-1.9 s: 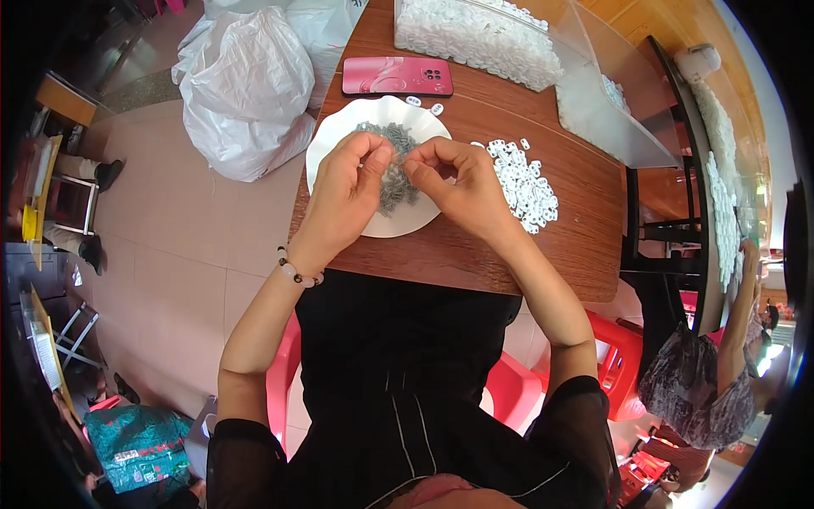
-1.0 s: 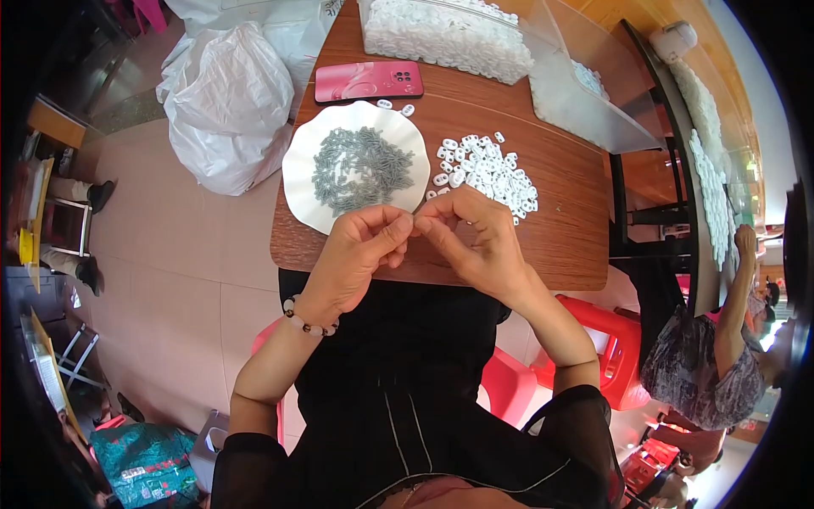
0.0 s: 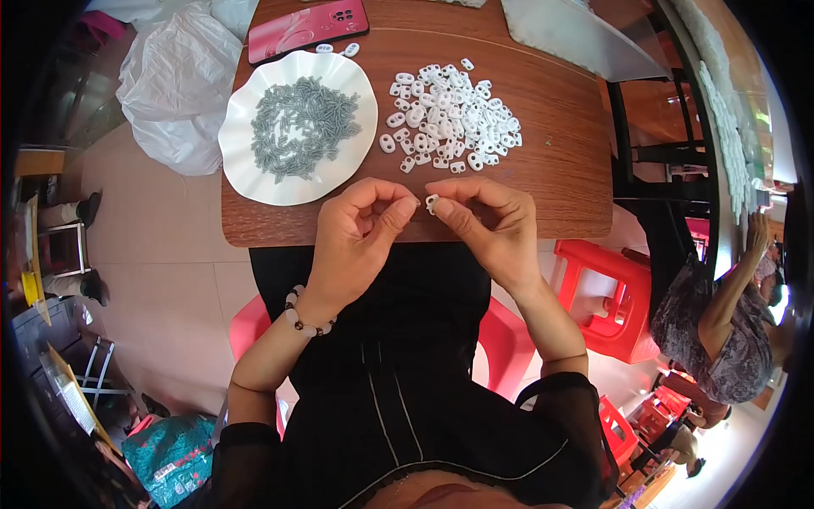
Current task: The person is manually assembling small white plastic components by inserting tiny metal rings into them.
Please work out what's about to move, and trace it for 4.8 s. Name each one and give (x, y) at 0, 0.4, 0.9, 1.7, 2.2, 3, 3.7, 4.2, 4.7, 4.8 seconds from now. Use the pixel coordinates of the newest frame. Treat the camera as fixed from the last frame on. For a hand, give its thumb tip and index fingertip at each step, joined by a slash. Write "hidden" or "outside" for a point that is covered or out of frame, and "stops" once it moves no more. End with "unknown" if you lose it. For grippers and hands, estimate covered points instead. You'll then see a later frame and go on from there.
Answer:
white plastic cord-lock insert: (432, 204) (433, 205) (429, 205) (423, 203) (424, 203) (427, 197) (442, 191) (499, 203) (502, 202) (501, 194)
small metal spring: (418, 202) (421, 209) (421, 207) hidden hidden (421, 199) (431, 195) (488, 206) (491, 205) (490, 197)
left hand: (412, 204)/(414, 204) (415, 209)/(414, 211) (415, 205)/(414, 208) (413, 206)/(411, 208) (413, 204)/(414, 204) (413, 200)/(417, 200) (408, 199)/(418, 202) (439, 143)/(442, 126) (446, 127)/(439, 118) (443, 120)/(437, 113)
right hand: (439, 206)/(434, 195) (440, 210)/(439, 196) (438, 209)/(436, 195) (433, 211)/(435, 199) (431, 209)/(431, 198) (438, 199)/(434, 187) (450, 196)/(446, 182) (504, 209)/(504, 195) (508, 209)/(507, 193) (508, 199)/(505, 183)

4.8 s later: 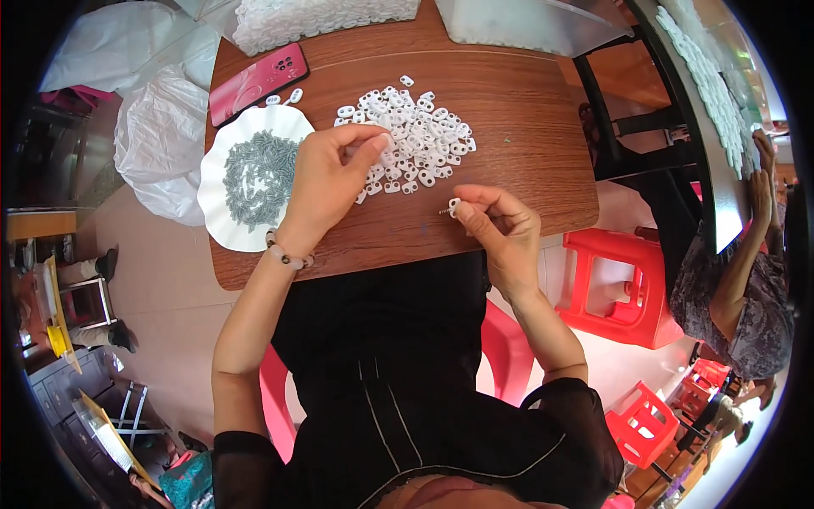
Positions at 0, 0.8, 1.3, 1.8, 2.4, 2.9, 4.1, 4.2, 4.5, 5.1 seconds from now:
white plastic cord-lock insert: (454, 206) (410, 208) (402, 220) (401, 221) hidden hidden (396, 224) (396, 224) (390, 231) (395, 250)
small metal spring: (444, 211) (402, 211) (391, 220) (390, 219) hidden hidden (388, 223) (388, 223) hidden hidden
white oval cord-lock shell: (387, 141) (386, 214) (382, 214) (378, 215) (377, 216) (377, 216) (378, 219) (379, 219) (381, 225) (385, 243)
left hand: (385, 145)/(382, 138) (373, 214)/(389, 208) (368, 216)/(384, 208) (361, 219)/(377, 210) (365, 221)/(375, 209) (368, 225)/(374, 209) (369, 225)/(374, 210) (371, 225)/(375, 210) (372, 232)/(379, 217) (371, 244)/(384, 241)
right hand: (462, 210)/(458, 194) (419, 205)/(412, 201) (412, 215)/(408, 215) (410, 220)/(410, 220) unknown

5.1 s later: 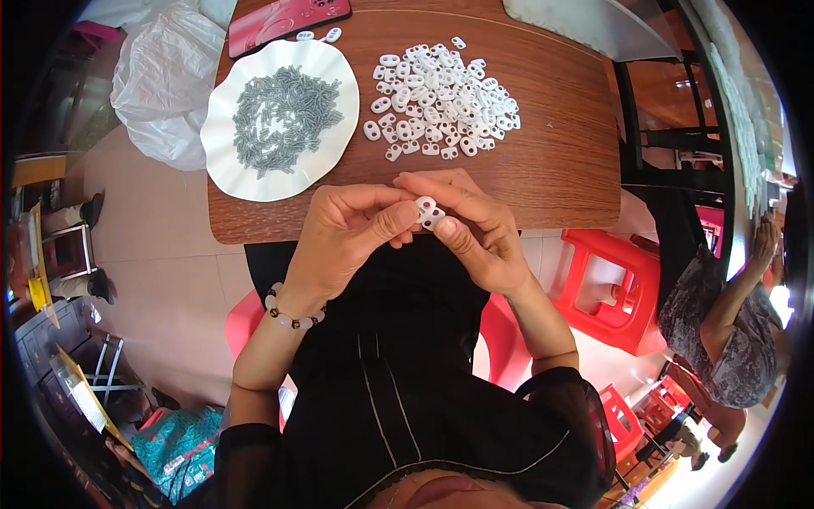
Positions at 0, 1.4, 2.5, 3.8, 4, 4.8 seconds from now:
white plastic cord-lock insert: (435, 219) (442, 250) hidden hidden hidden hidden
white oval cord-lock shell: (425, 209) (437, 245) (435, 212) (444, 189) (444, 191) (446, 200)
left hand: (411, 208)/(421, 207) (421, 245)/(437, 233) (420, 215)/(437, 216) (430, 194)/(443, 191) (429, 195)/(443, 193) (433, 202)/(444, 199)
right hand: (435, 225)/(413, 183) (439, 257)/(415, 221) (431, 216)/(413, 197) (460, 192)/(424, 163) (459, 197)/(423, 165) (459, 205)/(422, 175)

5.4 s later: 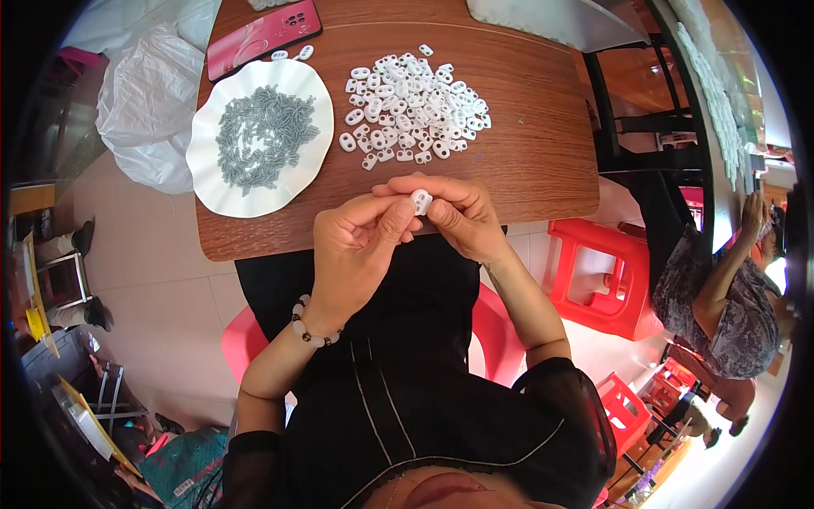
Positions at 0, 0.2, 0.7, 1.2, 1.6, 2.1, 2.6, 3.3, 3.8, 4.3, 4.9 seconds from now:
white oval cord-lock shell: (421, 201) (421, 202) outside hidden hidden hidden hidden hidden hidden hidden hidden
white plastic cord-lock insert: hidden hidden hidden hidden hidden (428, 151) (421, 171) (410, 203) (422, 190) (409, 199) (393, 185)
left hand: (410, 209)/(420, 202) (404, 203)/(413, 207) (376, 178)/(387, 189) (380, 186)/(388, 200) (383, 188)/(392, 197) (389, 188)/(399, 184) (411, 197)/(413, 193) (400, 190)/(413, 201) (237, 153)/(237, 136) (247, 145)/(239, 143) (223, 117)/(231, 111)
right hand: (436, 204)/(396, 181) (431, 206)/(398, 187) outside (504, 63)/(508, 56) (458, 147)/(454, 133) (439, 155)/(442, 151) (430, 195)/(419, 185) (431, 202)/(418, 190) (431, 188)/(432, 185) (416, 199)/(418, 196) (401, 184)/(404, 179)

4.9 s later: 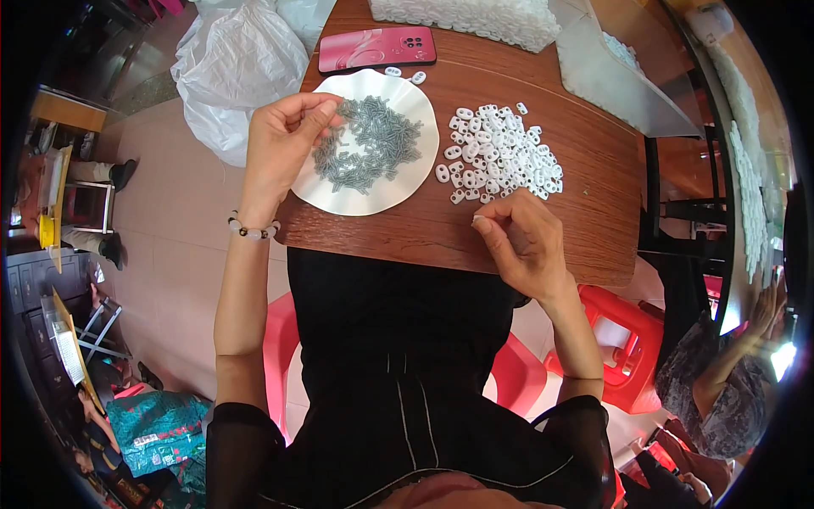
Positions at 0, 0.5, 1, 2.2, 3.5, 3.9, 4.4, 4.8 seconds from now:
white plastic cord-lock insert: (477, 219) (470, 234) hidden (493, 238) (485, 244) (491, 241) (516, 241) (575, 245)
small metal spring: (341, 101) hidden hidden (483, 236) hidden (482, 238) (507, 238) (568, 239)
left hand: (334, 108)/(340, 105) (461, 226)/(467, 205) (479, 237)/(479, 218) (473, 236)/(478, 232) (475, 246)/(479, 242) (460, 232)/(471, 236) (481, 223)/(483, 213) (534, 217)/(536, 200)
right hand: (484, 220)/(488, 216) (477, 239)/(474, 230) (484, 247)/(485, 239) (499, 239)/(497, 238) (491, 249)/(489, 251) (498, 242)/(493, 247) (521, 244)/(517, 250) (580, 249)/(572, 252)

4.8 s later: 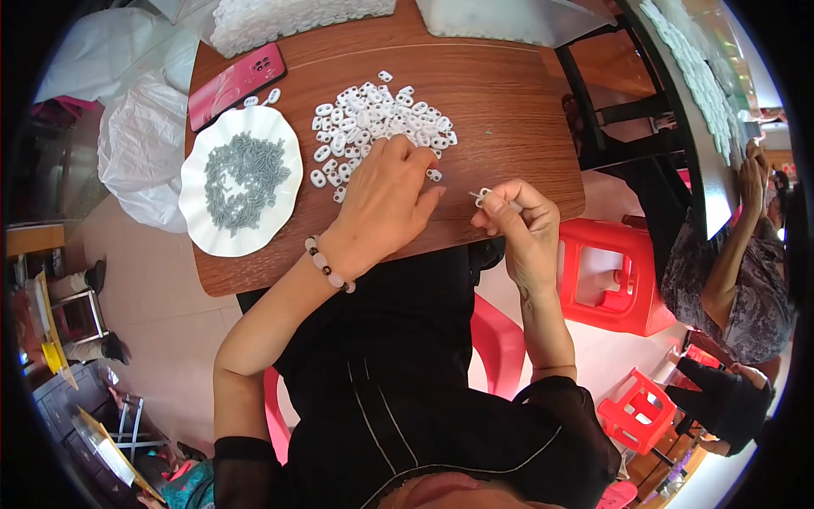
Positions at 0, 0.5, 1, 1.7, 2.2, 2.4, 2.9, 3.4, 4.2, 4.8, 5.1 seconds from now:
white plastic cord-lock insert: (483, 197) (477, 200) (460, 205) (435, 191) (406, 205) (403, 210) (405, 209) (407, 220) (405, 224) stops
small metal spring: (473, 193) (467, 197) (450, 202) (423, 189) (396, 205) (396, 207) (395, 213) (395, 219) (393, 221) stops
white oval cord-lock shell: hidden hidden hidden (402, 185) (380, 198) (388, 203) (390, 218) (382, 216) stops
left hand: (432, 183)/(427, 164) (407, 136)/(409, 126) (442, 150)/(443, 134) (391, 181)/(401, 172) (374, 203)/(383, 184) (382, 206)/(383, 194) (381, 219)/(391, 205) (371, 217)/(386, 209) (364, 205)/(371, 201) (366, 218)/(375, 203) (361, 219)/(372, 207)
right hand: (491, 199)/(484, 205) (484, 202)/(478, 207) (466, 207)/(463, 212) (441, 191)/(436, 193) (414, 205)/(408, 209) (412, 209)/(403, 214) (414, 208)/(409, 215) (413, 220)/(415, 224) (410, 224)/(412, 226) (410, 227)/(409, 226) (407, 229)/(409, 234)

